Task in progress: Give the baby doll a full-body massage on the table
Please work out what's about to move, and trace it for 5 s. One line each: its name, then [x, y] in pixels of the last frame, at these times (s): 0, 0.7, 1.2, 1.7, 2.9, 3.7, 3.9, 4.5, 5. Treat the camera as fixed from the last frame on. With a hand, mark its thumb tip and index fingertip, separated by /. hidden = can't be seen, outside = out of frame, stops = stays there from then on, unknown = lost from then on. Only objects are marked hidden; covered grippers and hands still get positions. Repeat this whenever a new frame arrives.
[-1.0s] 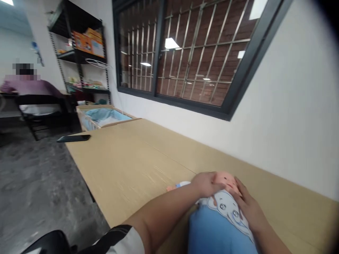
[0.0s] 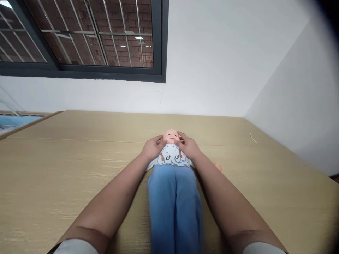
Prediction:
baby doll in blue and white outfit: [174, 177] [171, 175] [170, 175] [170, 172] [172, 178] [180, 173] stops
left hand: [167, 141]/[164, 137] [168, 143]/[165, 139] [162, 139]/[161, 138] [159, 137]/[159, 135] [140, 162]/[138, 161] [196, 123]/[198, 129] [208, 125]/[213, 134] [172, 124]/[191, 132] [136, 135]/[158, 137]
right hand: [176, 141]/[178, 133] [174, 139]/[177, 137] [179, 137]/[177, 137] [183, 140]/[181, 137] [210, 178]/[207, 169] [211, 141]/[215, 133] [210, 143]/[215, 131] [172, 188]/[176, 151] [145, 199]/[149, 162]

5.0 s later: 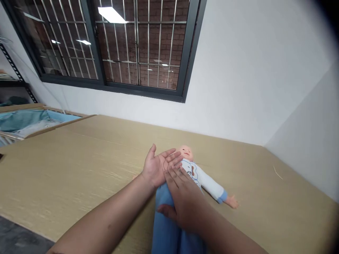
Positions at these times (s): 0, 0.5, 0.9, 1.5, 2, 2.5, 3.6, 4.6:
baby doll in blue and white outfit: [189, 176] [189, 176] [189, 176] [189, 176] [189, 176] [189, 176] [189, 176] [182, 190]
left hand: [156, 144]/[175, 149] [157, 147]/[178, 152] [161, 150]/[182, 155] [157, 148]/[180, 153] [152, 145]/[174, 148] [158, 149]/[182, 155] [161, 150]/[182, 156] [177, 165]/[178, 159]
right hand: [158, 207]/[165, 171] [161, 205]/[166, 170] [154, 224]/[161, 175] [150, 233]/[158, 178] [152, 223]/[163, 174] [157, 209]/[167, 169] [156, 223]/[162, 172] [193, 173]/[189, 162]

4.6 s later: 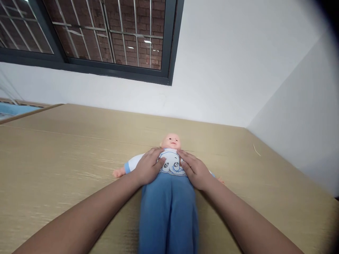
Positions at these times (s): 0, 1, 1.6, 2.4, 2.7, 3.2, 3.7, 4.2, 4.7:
baby doll in blue and white outfit: [171, 183] [171, 183] [169, 174] [176, 184] [174, 170] [174, 184] [174, 172] [172, 184] [174, 168]
left hand: [164, 157]/[165, 150] [174, 174]/[170, 151] [163, 184]/[169, 149] [172, 202]/[182, 163] [180, 231]/[198, 190] [172, 179]/[169, 152] [167, 174]/[170, 153] [167, 171]/[170, 152] [180, 214]/[192, 179]
right hand: [182, 164]/[177, 152] [180, 164]/[177, 153] [170, 217]/[157, 197] [185, 161]/[180, 154] [185, 161]/[179, 154] [183, 161]/[177, 155] [167, 223]/[154, 199] [182, 164]/[178, 153] [183, 164]/[179, 154]

